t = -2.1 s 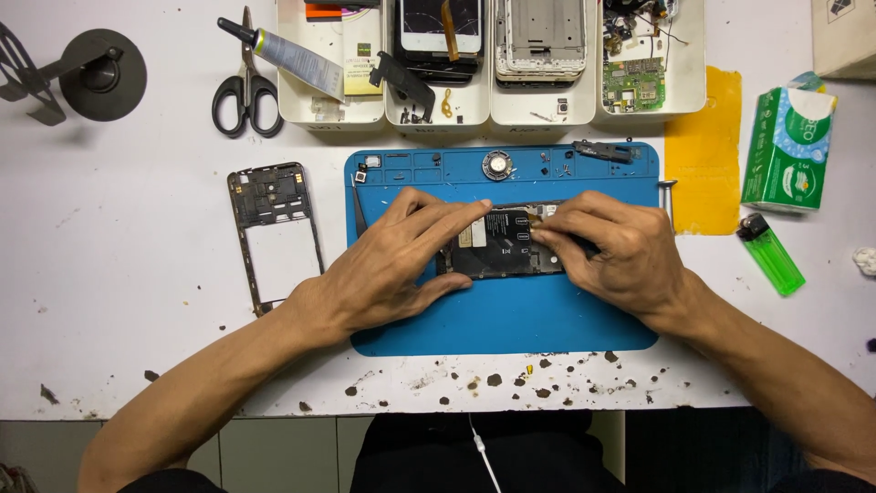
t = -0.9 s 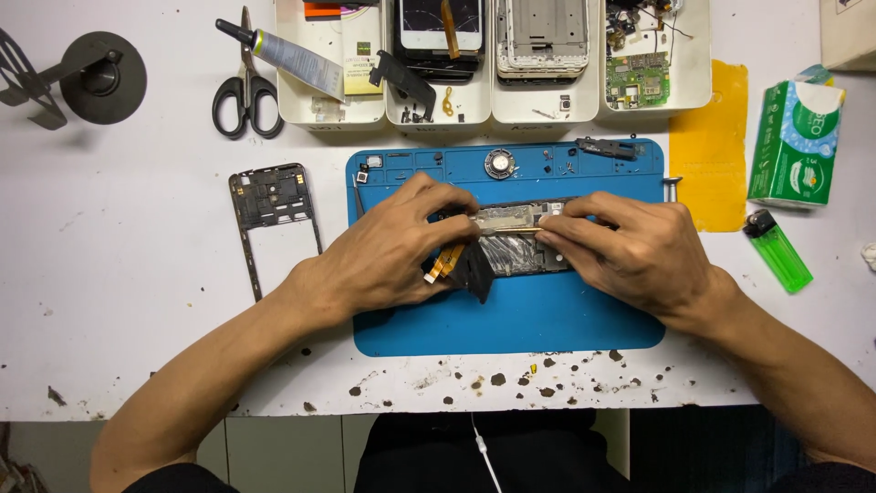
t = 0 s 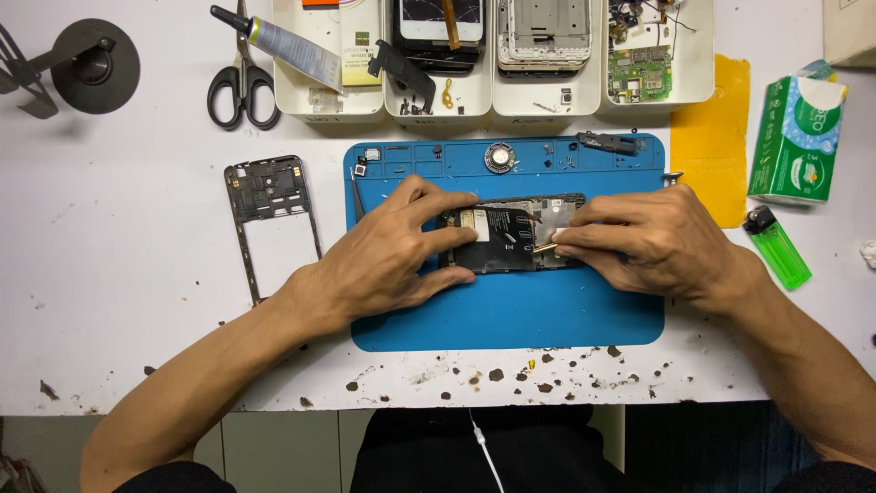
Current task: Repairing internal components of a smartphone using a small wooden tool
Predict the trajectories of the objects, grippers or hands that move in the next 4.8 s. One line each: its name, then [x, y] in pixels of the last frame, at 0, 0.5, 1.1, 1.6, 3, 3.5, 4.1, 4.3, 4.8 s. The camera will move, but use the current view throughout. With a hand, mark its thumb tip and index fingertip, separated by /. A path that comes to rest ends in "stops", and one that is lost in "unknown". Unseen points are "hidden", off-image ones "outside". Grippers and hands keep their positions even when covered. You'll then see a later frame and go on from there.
thin gold pry tool: [549, 248] [547, 252] [548, 255] [548, 255] [547, 256] [543, 263] [542, 265] [544, 266] [535, 271]
black phone battery: [495, 238] [493, 241] [510, 228] [490, 266] [499, 248] stops
opened smartphone body: [516, 234] [515, 234] [518, 234] [518, 235] [518, 247] stops
left hand: [470, 282]/[471, 237] [472, 281]/[490, 218] [486, 246]/[534, 227] [471, 234]/[498, 239] [462, 287]/[503, 200] [453, 285]/[463, 251] stops
right hand: [564, 244]/[559, 237] [559, 257]/[559, 242] [557, 257]/[562, 243] [561, 260]/[565, 242] [554, 262]/[558, 244] [554, 267]/[553, 257] [551, 270]/[552, 259] [552, 269]/[558, 257] [541, 276]/[543, 264]

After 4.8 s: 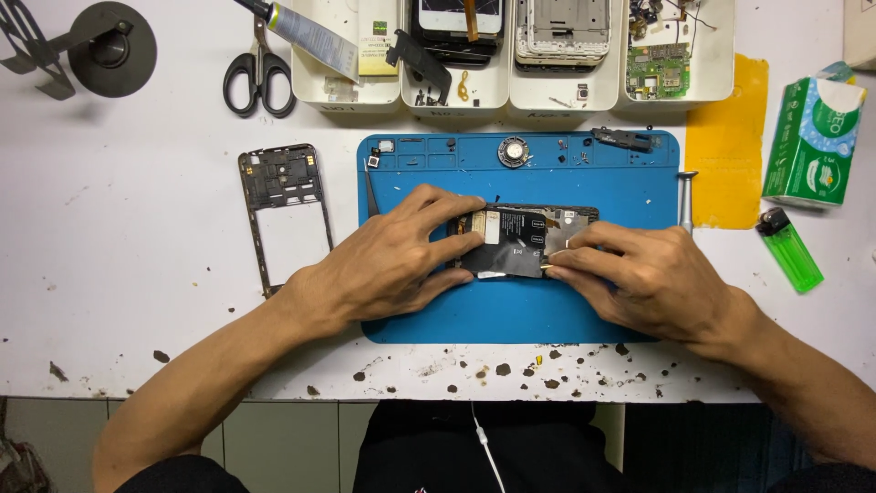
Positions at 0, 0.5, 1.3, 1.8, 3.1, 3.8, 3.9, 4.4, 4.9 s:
thin gold pry tool: [547, 266] [561, 254] [553, 247] [548, 242] [537, 237] [564, 246] [564, 246] [561, 252] [564, 256]
black phone battery: [506, 244] [508, 241] [507, 243] [507, 243] [495, 252] [476, 257] [484, 254] [512, 239] [514, 238]
left hand: [468, 277]/[478, 239] [469, 278]/[477, 238] [469, 277]/[477, 239] [465, 282]/[492, 199] [474, 282]/[514, 190] [470, 279]/[490, 240] [476, 281]/[501, 236] stops
right hand: [553, 271]/[556, 259] [573, 259]/[577, 248] [558, 254]/[565, 241] [552, 248]/[557, 235] [551, 240]/[555, 228] [570, 246]/[588, 236] [570, 251]/[587, 238] [567, 258]/[576, 244] [570, 257]/[582, 249]

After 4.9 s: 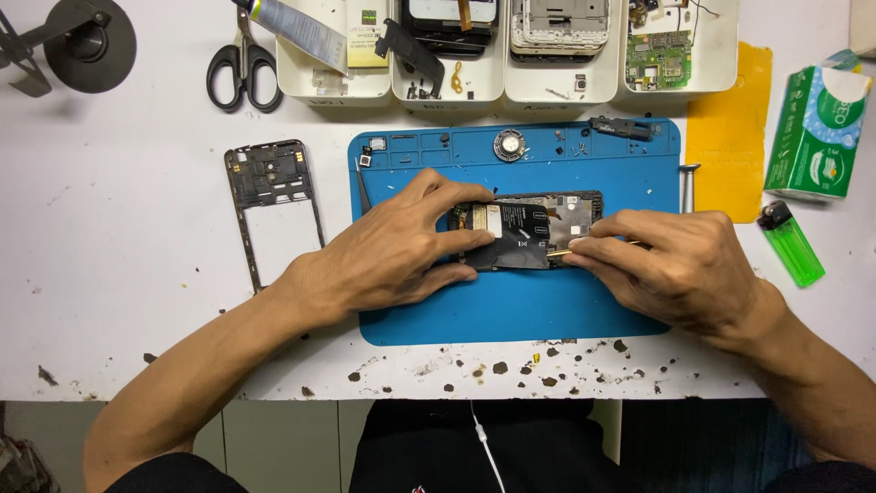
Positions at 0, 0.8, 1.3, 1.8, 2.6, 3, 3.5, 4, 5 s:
left hand: [474, 277]/[493, 233] [471, 280]/[499, 222] [475, 278]/[493, 232] [474, 277]/[495, 233] [473, 278]/[494, 232] [475, 277]/[492, 234] [475, 279]/[492, 227] [475, 280]/[492, 227] [471, 279]/[499, 212]

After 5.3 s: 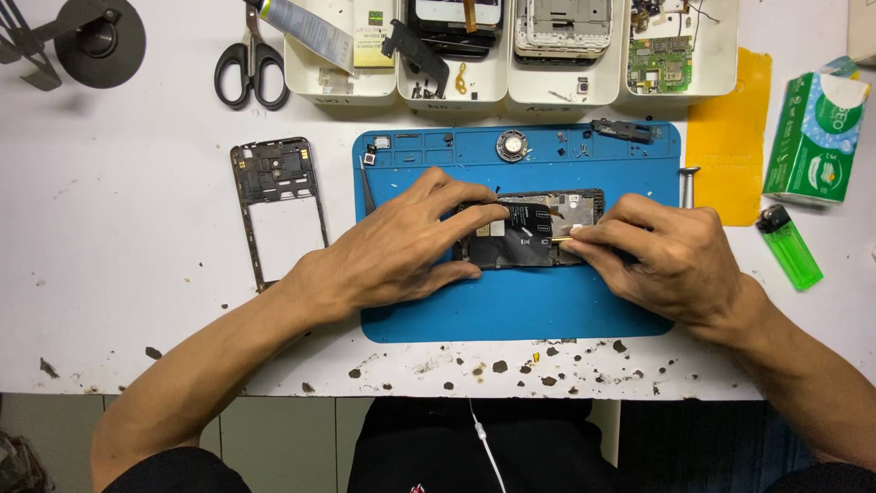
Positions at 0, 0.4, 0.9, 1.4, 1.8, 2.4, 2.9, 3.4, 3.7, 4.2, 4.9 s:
black phone battery: [513, 236] [513, 235] [512, 235] [472, 255] [497, 248] [510, 236] stops
left hand: [474, 280]/[503, 210] [474, 280]/[503, 210] [474, 278]/[503, 205] [475, 262]/[481, 228] [475, 276]/[506, 199] [477, 277]/[489, 229] stops

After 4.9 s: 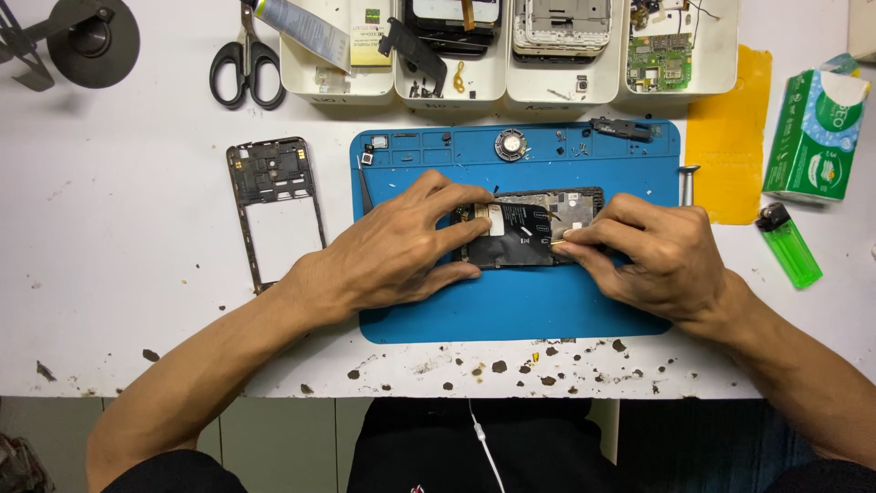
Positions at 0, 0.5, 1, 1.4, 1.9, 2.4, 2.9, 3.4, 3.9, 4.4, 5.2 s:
thin gold pry tool: [558, 241] [556, 233] [556, 242] [557, 246] [552, 249] [553, 251] [607, 248] [627, 255] [626, 237] [628, 239] [604, 288]
black phone battery: [512, 234] [511, 236] [509, 238] [509, 239] [502, 242] [498, 254] [495, 242] [470, 242] [503, 246] [508, 239] [504, 285]
opened smartphone body: [530, 227] [529, 227] [529, 229] [529, 230] [529, 230] [532, 230] [531, 229] [532, 231] [529, 232] [529, 233] [522, 285]
left hand: [478, 274]/[486, 225] [476, 276]/[486, 222] [479, 275]/[487, 215] [478, 274]/[486, 217] [471, 275]/[533, 180] [484, 237]/[487, 234] [499, 242]/[503, 227] [479, 252]/[496, 238] [504, 230]/[515, 226] [509, 227]/[522, 211] [466, 328]/[481, 286]
right hand: [555, 247]/[576, 241] [552, 235]/[572, 233] [550, 246]/[574, 241] [550, 250]/[575, 243] [555, 255]/[573, 240] [573, 258]/[567, 235] [638, 267]/[611, 219] [586, 250]/[555, 244] [586, 231]/[556, 244] [582, 239]/[553, 244] [607, 297]/[588, 272]

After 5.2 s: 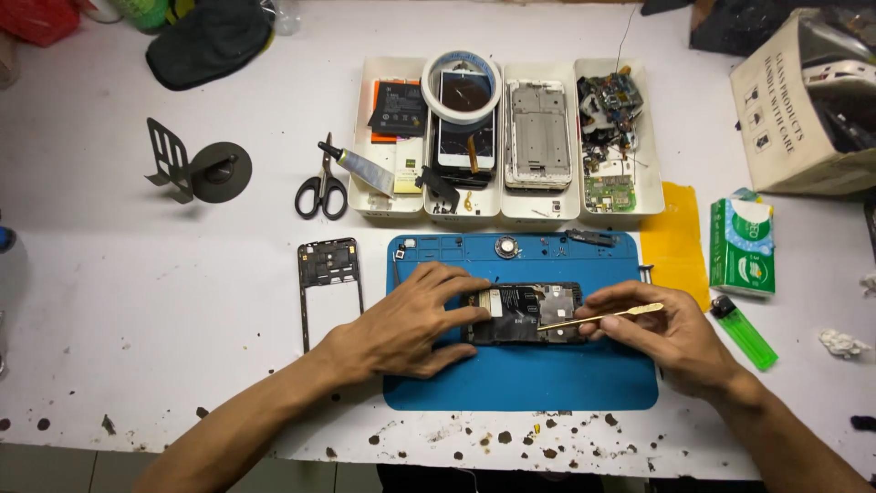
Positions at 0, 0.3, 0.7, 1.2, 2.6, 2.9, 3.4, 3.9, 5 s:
thin gold pry tool: [600, 318] [567, 327] [561, 313] [562, 293] stops
black phone battery: [508, 314] [509, 319] [509, 299] [508, 276] stops
opened smartphone body: [524, 314] [524, 316] [525, 297] [527, 274] stops
left hand: [474, 353]/[487, 315] [474, 354]/[479, 317] [472, 334]/[488, 298] [474, 314]/[468, 282] [461, 312]/[479, 253] stops
right hand: [602, 326]/[585, 303] [587, 344]/[569, 323] [577, 317]/[571, 306] [577, 301]/[574, 286] [575, 295]/[578, 289] [567, 302]/[568, 290] [557, 307]/[558, 293] [570, 302]/[573, 294] [560, 304]/[566, 288]

